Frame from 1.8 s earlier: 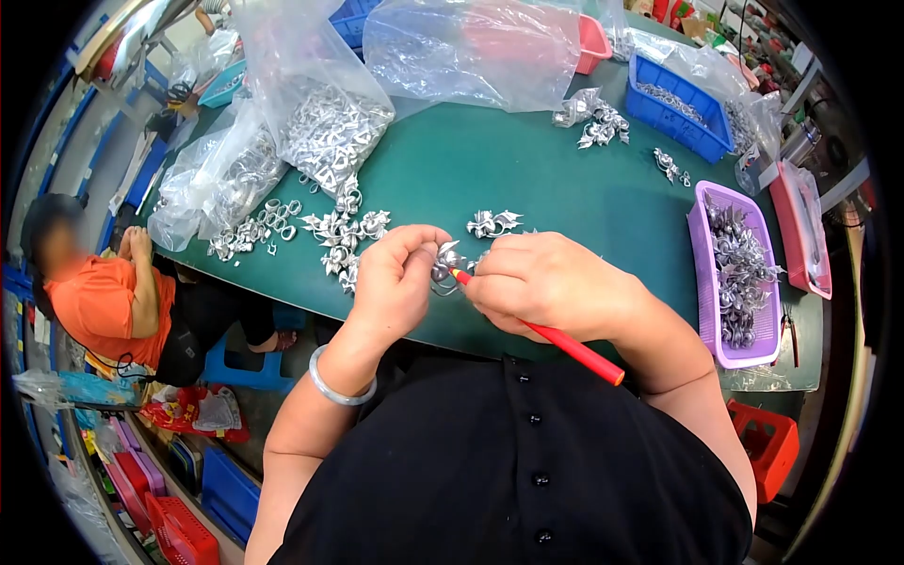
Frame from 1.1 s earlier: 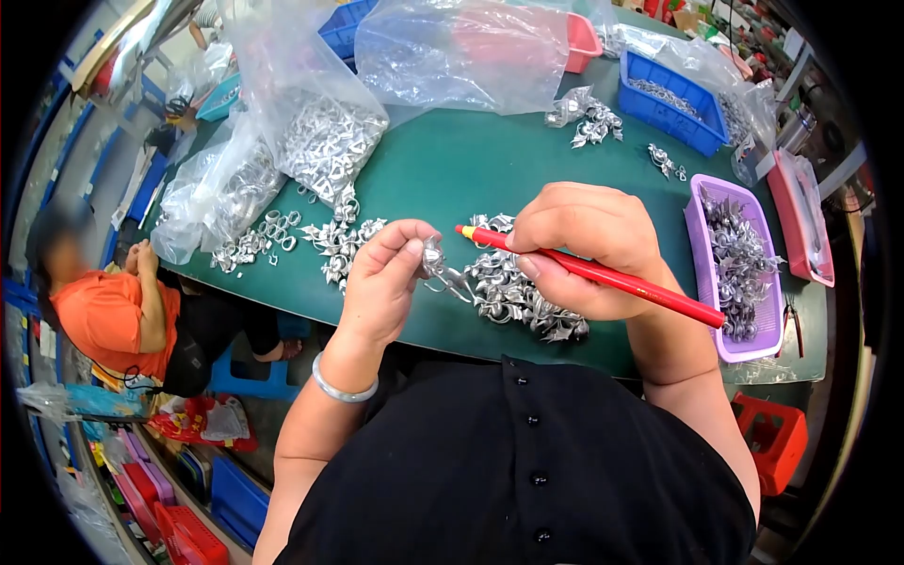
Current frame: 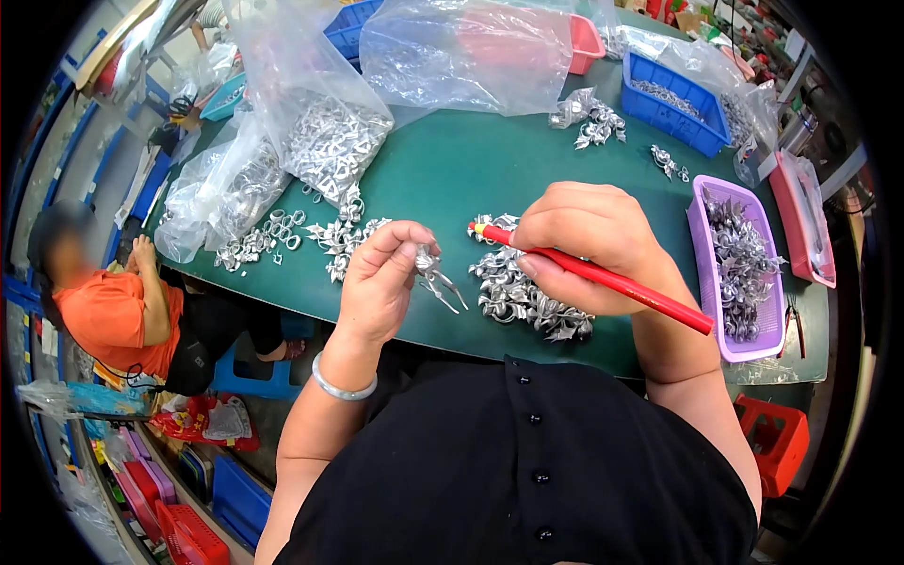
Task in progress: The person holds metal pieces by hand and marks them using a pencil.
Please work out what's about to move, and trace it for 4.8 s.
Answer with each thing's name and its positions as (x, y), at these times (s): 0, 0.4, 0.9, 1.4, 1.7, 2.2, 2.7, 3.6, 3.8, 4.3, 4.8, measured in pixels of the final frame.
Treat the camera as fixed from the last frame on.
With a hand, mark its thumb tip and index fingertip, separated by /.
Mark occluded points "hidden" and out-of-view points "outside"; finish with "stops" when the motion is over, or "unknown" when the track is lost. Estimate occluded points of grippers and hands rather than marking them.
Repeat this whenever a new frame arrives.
red pencil: (593, 275) (590, 278) (594, 279) (594, 288) (587, 286) (580, 283) (569, 282) (530, 247) (530, 244) (515, 259) (521, 289)
silver flower-shaped metal piece: (432, 272) (429, 272) (418, 266) (415, 261) (412, 258) (412, 253) (415, 253) (454, 239) (448, 243) (437, 255) (444, 267)
right hand: (528, 257)/(532, 246) (519, 274)/(523, 248) (513, 302)/(525, 262) (507, 294)/(542, 266) (506, 287)/(532, 260) (506, 285)/(528, 259) (504, 271)/(524, 250) (502, 250)/(504, 243) (496, 255)/(497, 246) (488, 270)/(484, 252) (501, 260)/(494, 245)

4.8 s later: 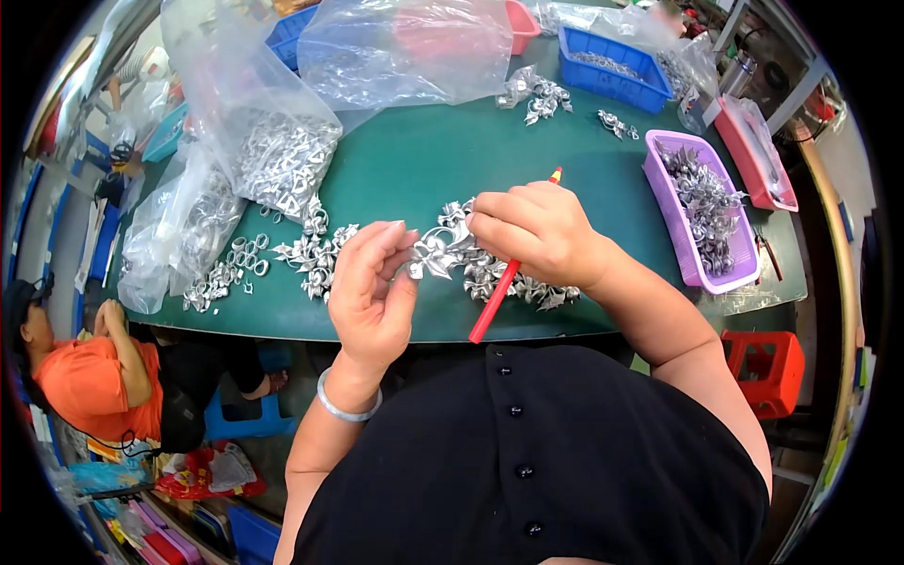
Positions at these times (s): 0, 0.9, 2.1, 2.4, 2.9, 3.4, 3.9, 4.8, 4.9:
red pencil: (516, 261) (729, 205) (562, 114) (526, 133) (527, 150) (533, 152) (529, 158) stops
silver flower-shaped metal piece: (612, 123) (612, 123) (502, 153) (456, 169) (442, 182) (447, 187) (446, 194) (455, 204) (454, 207)
left hand: (408, 270)/(398, 228) (449, 261)/(447, 234) (443, 236)/(439, 214) (458, 189)/(450, 151) (442, 193)/(439, 166) (444, 200)/(446, 170) (430, 200)/(442, 181) (424, 204)/(441, 197) (424, 205)/(443, 199)
right hand: (489, 237)/(481, 223) (738, 201)/(734, 186) (571, 120)/(569, 114) (497, 158)/(498, 155) (500, 173)/(496, 172) (505, 168)/(512, 180) (501, 174)/(506, 187) stops

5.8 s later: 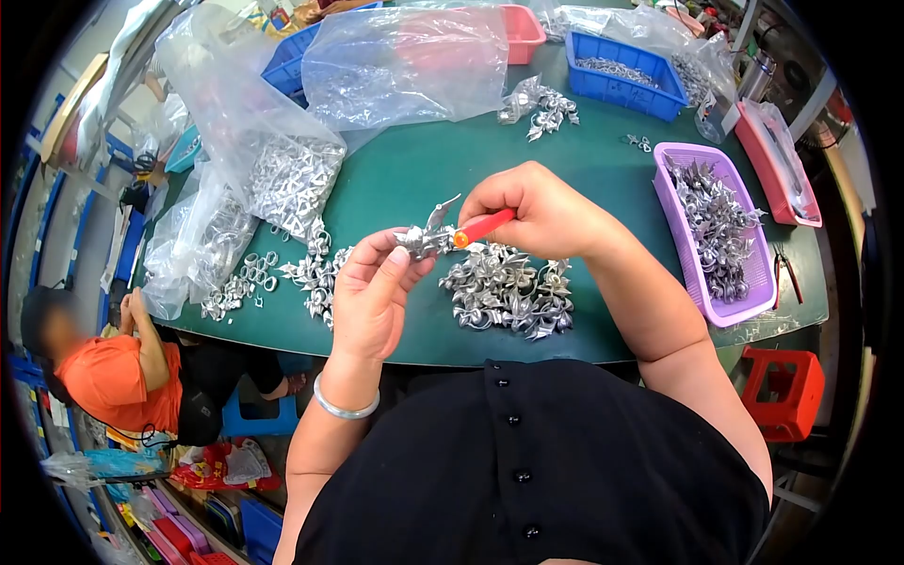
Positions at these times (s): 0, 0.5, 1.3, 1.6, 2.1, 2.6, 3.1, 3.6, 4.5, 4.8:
silver flower-shaped metal piece: (428, 236) (421, 239) (420, 238) (420, 238) (419, 249) (415, 253) (416, 254) (419, 255) (417, 245) (418, 248)
left hand: (399, 251)/(406, 233) (396, 255)/(402, 234) (395, 257)/(395, 235) (397, 261)/(394, 237) (399, 268)/(397, 241) (398, 277)/(374, 230) (401, 277)/(374, 226) (404, 281)/(375, 227) (401, 271)/(395, 240) (413, 279)/(400, 241)

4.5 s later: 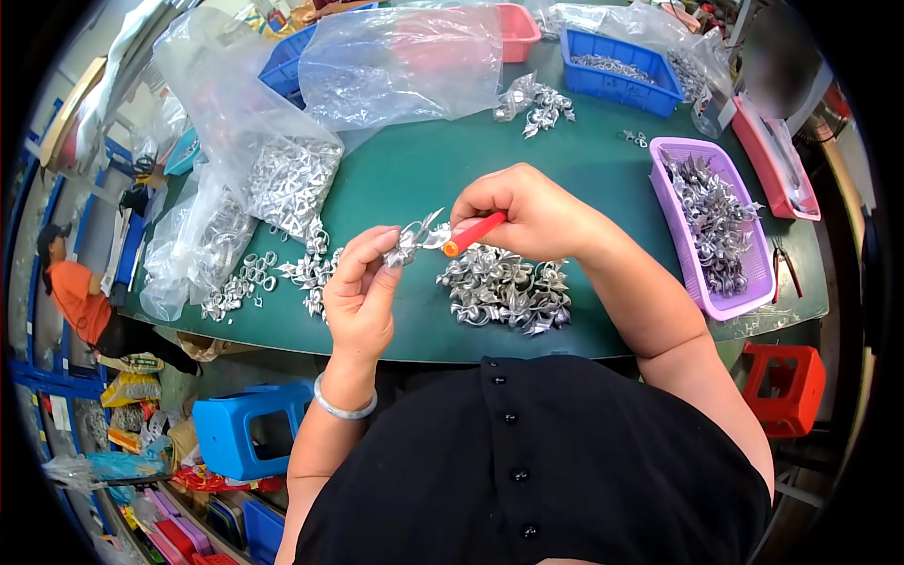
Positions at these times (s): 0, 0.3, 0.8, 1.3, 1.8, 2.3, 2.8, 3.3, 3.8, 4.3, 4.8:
red pencil: (489, 225) (489, 225) (489, 225) (490, 222) (488, 221) (486, 220) (484, 211) stops
silver flower-shaped metal piece: (412, 242) (414, 244) (413, 245) (419, 261) (416, 260) (419, 254) (421, 249) stops
left hand: (397, 267)/(391, 236) (409, 275)/(396, 237) (398, 261)/(399, 237) (390, 253)/(408, 248) (383, 249)/(412, 240) (380, 248)/(414, 242) (379, 247)/(412, 250) (380, 244)/(410, 250) (380, 242)/(416, 250) (379, 242)/(423, 258) (378, 241)/(424, 259)

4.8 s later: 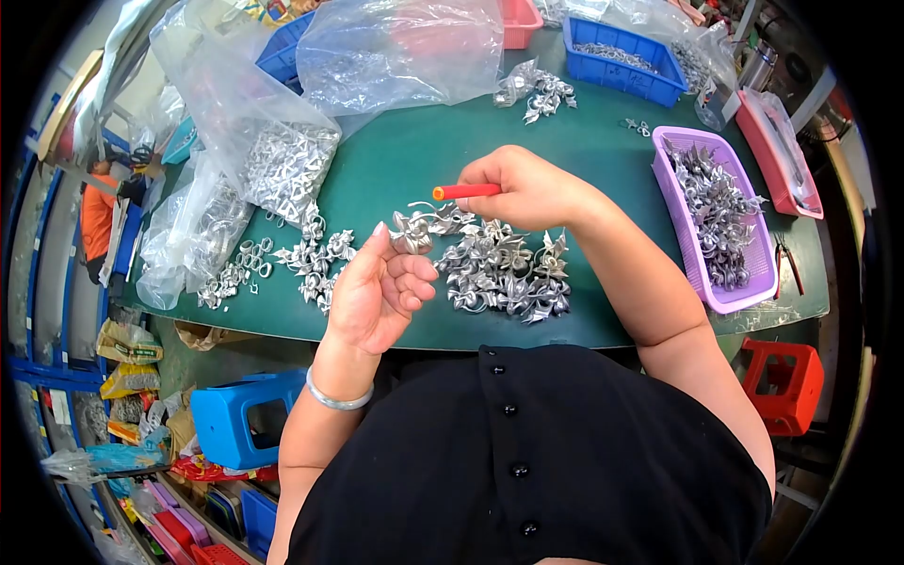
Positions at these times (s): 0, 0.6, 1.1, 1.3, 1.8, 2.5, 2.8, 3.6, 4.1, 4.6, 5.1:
red pencil: (483, 189) (484, 189) (488, 195) (494, 193) (495, 205) (563, 83) (569, 74) (566, 82) (496, 160) (504, 160) (504, 161)
silver flower-shaped metal piece: hidden hidden hidden hidden hidden hidden hidden (509, 94) (439, 206) (442, 211) (442, 214)
left hand: (373, 225)/(420, 243) (374, 225)/(422, 241) (391, 247)/(402, 219) (403, 258)/(384, 207) (406, 267)/(382, 208) (449, 283)/(450, 242) (442, 278)/(445, 244) (424, 237)/(429, 216) (408, 213)/(421, 201) (408, 218)/(423, 209) (413, 224)/(426, 214)
right hand: (463, 206)/(472, 209) (467, 207)/(475, 210) (463, 212)/(478, 211) (467, 213)/(478, 209) (472, 227)/(477, 220) (564, 100)/(571, 96) (561, 90)/(569, 102) (536, 110)/(544, 116) (467, 181)/(473, 189) (472, 181)/(483, 190) (470, 181)/(484, 190)

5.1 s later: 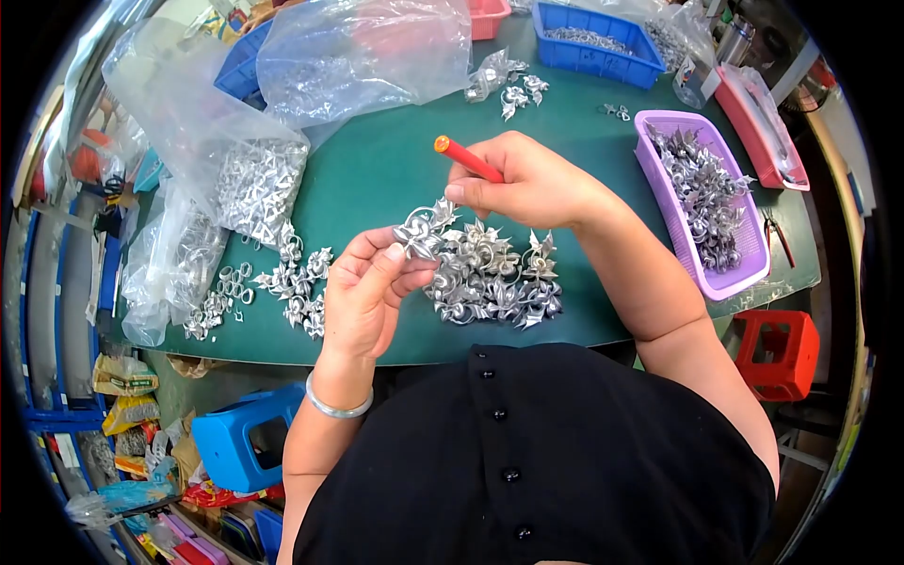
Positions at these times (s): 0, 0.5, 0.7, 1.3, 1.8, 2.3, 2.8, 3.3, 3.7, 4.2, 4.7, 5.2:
red pencil: (484, 169) (475, 190) (477, 169) (470, 197) (469, 198) (472, 207) (465, 229) (467, 216) (464, 206) stops
silver flower-shaped metal piece: (422, 232) (443, 256) (425, 235) (405, 223) (407, 228) (408, 236) (412, 247) (407, 236) (408, 228) (410, 231) (411, 230) (416, 236)
left hand: (393, 245)/(405, 232) (418, 251)/(430, 236) (402, 241)/(414, 222) (386, 238)/(392, 219) (384, 239)/(394, 222) (385, 241)/(391, 215) (391, 254)/(402, 219) (387, 252)/(406, 220) (395, 246)/(416, 235) (395, 246)/(416, 245) (382, 237)/(403, 232) (385, 238)/(398, 247)
right hand: (449, 195)/(465, 202) (445, 215)/(460, 216) (444, 190)/(461, 195) (442, 222)/(456, 224) (441, 224)/(457, 226) (444, 238)/(459, 234) (454, 236)/(431, 227) (451, 233)/(436, 219) (443, 234)/(439, 226) (445, 238)/(443, 233) stops

